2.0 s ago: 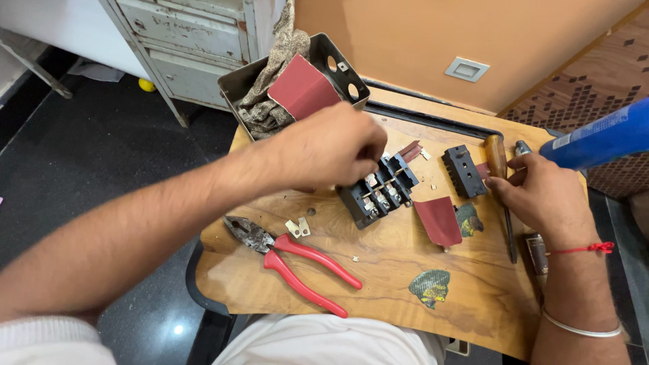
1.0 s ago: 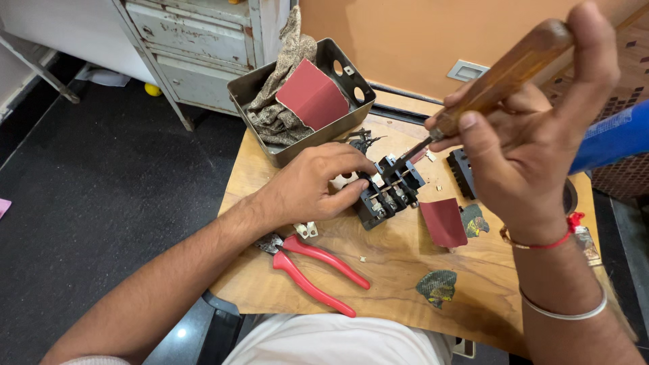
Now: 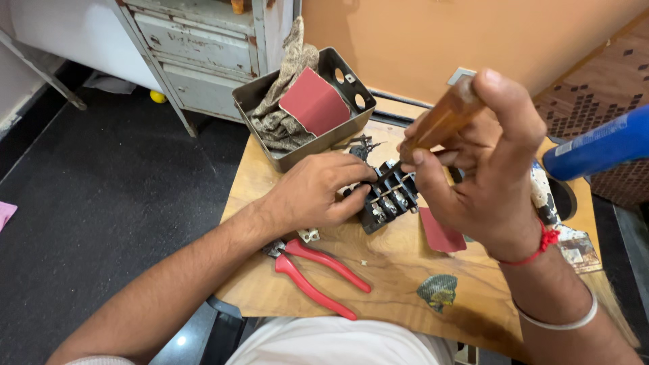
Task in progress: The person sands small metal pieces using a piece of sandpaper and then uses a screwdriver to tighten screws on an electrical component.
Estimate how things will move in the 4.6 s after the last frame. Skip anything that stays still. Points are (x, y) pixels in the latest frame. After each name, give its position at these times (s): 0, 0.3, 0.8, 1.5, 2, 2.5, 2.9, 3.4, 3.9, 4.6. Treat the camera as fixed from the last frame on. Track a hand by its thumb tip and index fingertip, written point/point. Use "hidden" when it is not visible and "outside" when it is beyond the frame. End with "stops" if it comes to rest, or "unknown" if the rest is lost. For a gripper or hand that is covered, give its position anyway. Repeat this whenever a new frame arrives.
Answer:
screwdriver with amber handle: (434, 129) (472, 115) (464, 118) (452, 136) (452, 100) (458, 114) (429, 138) (467, 196) (478, 208) (478, 152)
left hand: (364, 193)/(369, 180) (363, 191)/(366, 172) (365, 192)/(368, 174) (364, 192)/(368, 172) (363, 193)/(367, 173) (373, 210)/(366, 174) (370, 209)/(367, 175) (369, 209)/(366, 173) (374, 210)/(367, 173) (422, 180)/(430, 176)
right hand: (422, 145)/(484, 76) (468, 131)/(574, 52) (464, 130)/(591, 53) (465, 137)/(569, 79) (435, 113)/(521, 37) (439, 127)/(526, 73) (408, 155)/(471, 103) (445, 195)/(508, 175) (450, 209)/(501, 186) (489, 156)/(588, 129)

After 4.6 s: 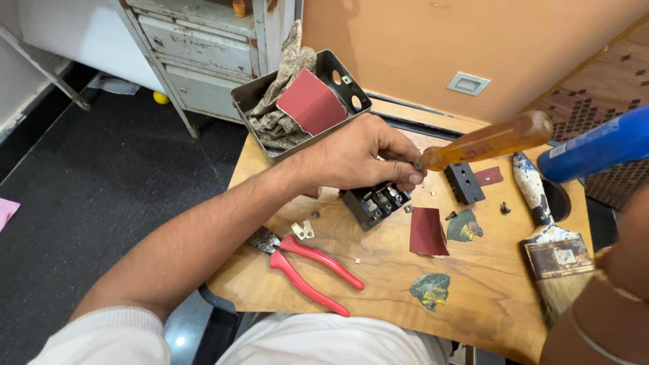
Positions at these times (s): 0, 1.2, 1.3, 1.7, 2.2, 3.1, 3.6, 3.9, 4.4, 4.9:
screwdriver with amber handle: (469, 148) (456, 160) (466, 163) (449, 147) (404, 134) (420, 188) (466, 138) (455, 146) (392, 139) (373, 145)
black electrical contactor block: (375, 202) (367, 200) (362, 200) (365, 190) (370, 183) (370, 184) (376, 185) (375, 180) (365, 175) (363, 176)
left hand: (415, 176)/(423, 172) (414, 181)/(416, 174) (413, 181)/(418, 175) (415, 169)/(419, 162) (354, 134)/(378, 146) (368, 142)/(377, 150) (365, 145)/(386, 162) (364, 159)/(384, 164) (348, 144)/(376, 158) (349, 140)/(375, 157)
right hand: (475, 149)/(565, 121) (505, 84)/(531, 94) (515, 71)/(531, 88) (536, 101)/(513, 132) (486, 30)/(466, 111) (535, 203)/(492, 215) (551, 88)/(553, 124) (518, 98)/(538, 117) (465, 74)/(479, 109) (438, 104)/(454, 152)

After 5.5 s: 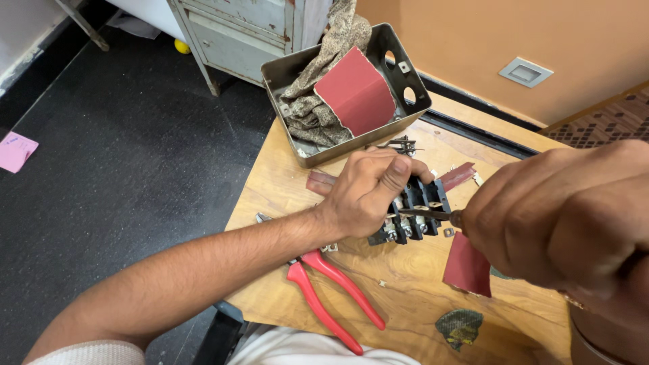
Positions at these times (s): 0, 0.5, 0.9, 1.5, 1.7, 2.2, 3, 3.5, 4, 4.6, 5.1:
screwdriver with amber handle: (459, 218) (463, 194) (459, 199) (486, 155) (476, 152) (467, 156) (475, 163) (475, 169) (478, 170) (520, 175) (471, 173)
left hand: (407, 159)/(426, 178) (404, 157)/(423, 177) (408, 161)/(426, 176) (407, 247)/(385, 177) (410, 271)/(385, 165) (402, 249)/(387, 166) (402, 243)/(392, 176) stops
right hand: (569, 249)/(597, 273) (637, 131)/(593, 188) (623, 151)/(590, 202) (648, 104)/(629, 149) (642, 85)/(614, 129) outside/(574, 140) outside/(589, 160) outside/(596, 157) outside/(588, 171) outside/(635, 174) (636, 65)/(608, 128)

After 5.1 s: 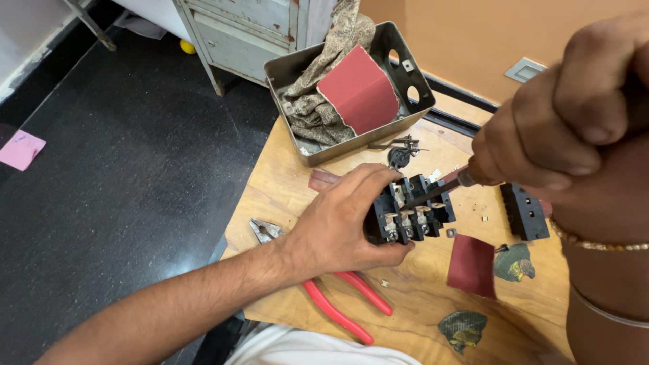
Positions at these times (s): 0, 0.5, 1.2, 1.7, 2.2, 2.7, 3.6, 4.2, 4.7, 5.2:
screwdriver with amber handle: (475, 172) (478, 195) (485, 198) (485, 194) (483, 188) (472, 203) (562, 178) outside (591, 207) (613, 147)
left hand: (405, 248)/(396, 176) (407, 246)/(397, 180) (405, 246)/(396, 179) (407, 244)/(394, 178) (405, 245)/(394, 177) (406, 244)/(398, 179) (405, 249)/(398, 181) (399, 248)/(389, 189) (406, 257)/(395, 189) (408, 253)/(395, 185)
right hand: (643, 64)/(614, 127) (646, 148)/(615, 189) outside/(612, 196) outside/(608, 190) outside/(625, 163) (615, 192)/(610, 217) outside outside (579, 166)/(614, 150) outside

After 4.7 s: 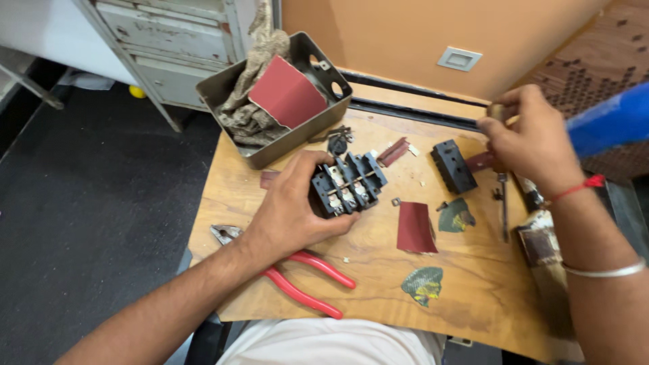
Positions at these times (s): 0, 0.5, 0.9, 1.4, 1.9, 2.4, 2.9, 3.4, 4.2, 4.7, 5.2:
screwdriver with amber handle: (500, 152) (480, 95) (469, 82) (479, 159) (480, 152) stops
small red sandpaper sheet: (416, 227) (416, 227) (416, 227) (416, 227) (416, 227) (424, 222) (433, 249) (447, 233) (459, 222) stops
small dark metal screw: (442, 207) (442, 207) (442, 207) (442, 207) (458, 206) (474, 205) (488, 217) (510, 226) (480, 223) hidden hidden
left hand: (351, 216)/(329, 161) (352, 213)/(330, 158) (349, 213)/(329, 159) (344, 212)/(333, 154) (363, 218)/(351, 154) (419, 261)/(429, 248) (423, 245)/(442, 224) (445, 237)/(433, 233) (453, 219)/(467, 217) (450, 225)/(463, 218) (448, 225)/(457, 217)
right hand: (484, 121)/(506, 103) (529, 21)/(502, 48) (456, 82)/(460, 68) (462, 127)/(469, 117) (474, 205)/(465, 197) (477, 212)/(478, 208) (499, 221)/(488, 210) (522, 232)/(514, 221) (480, 230)/(486, 220) (498, 223)/(497, 219) (496, 228)/(493, 214)

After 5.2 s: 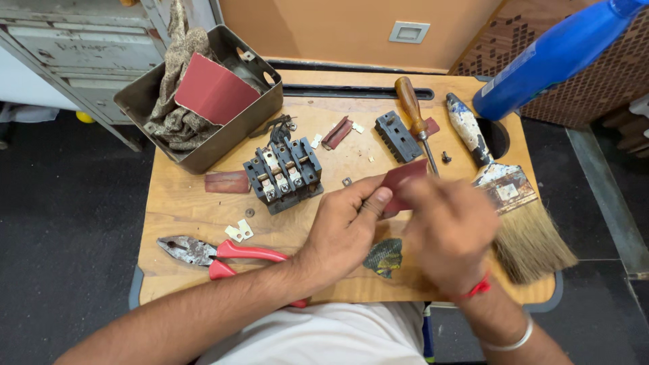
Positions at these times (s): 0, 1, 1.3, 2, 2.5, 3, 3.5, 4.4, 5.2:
small red sandpaper sheet: (403, 185) (400, 191) (402, 192) (400, 191) (396, 195) (401, 196) (396, 194) (390, 191) (395, 203)
small dark metal screw: hidden hidden hidden hidden hidden hidden hidden (447, 190) (402, 198)
left hand: (384, 195)/(396, 185) (383, 197)/(400, 191) (387, 195)/(402, 200) (385, 195)/(404, 193) (381, 194)/(401, 190) (385, 196)/(403, 193) (382, 194)/(401, 190) (373, 191)/(387, 188) (382, 195)/(392, 192)
right hand: (427, 188)/(417, 175) (420, 203)/(408, 192) (413, 216)/(399, 202) (411, 215)/(403, 199) (417, 210)/(401, 198) (429, 204)/(414, 191) (422, 195)/(414, 184) (455, 186)/(449, 176) (414, 199)/(415, 190)

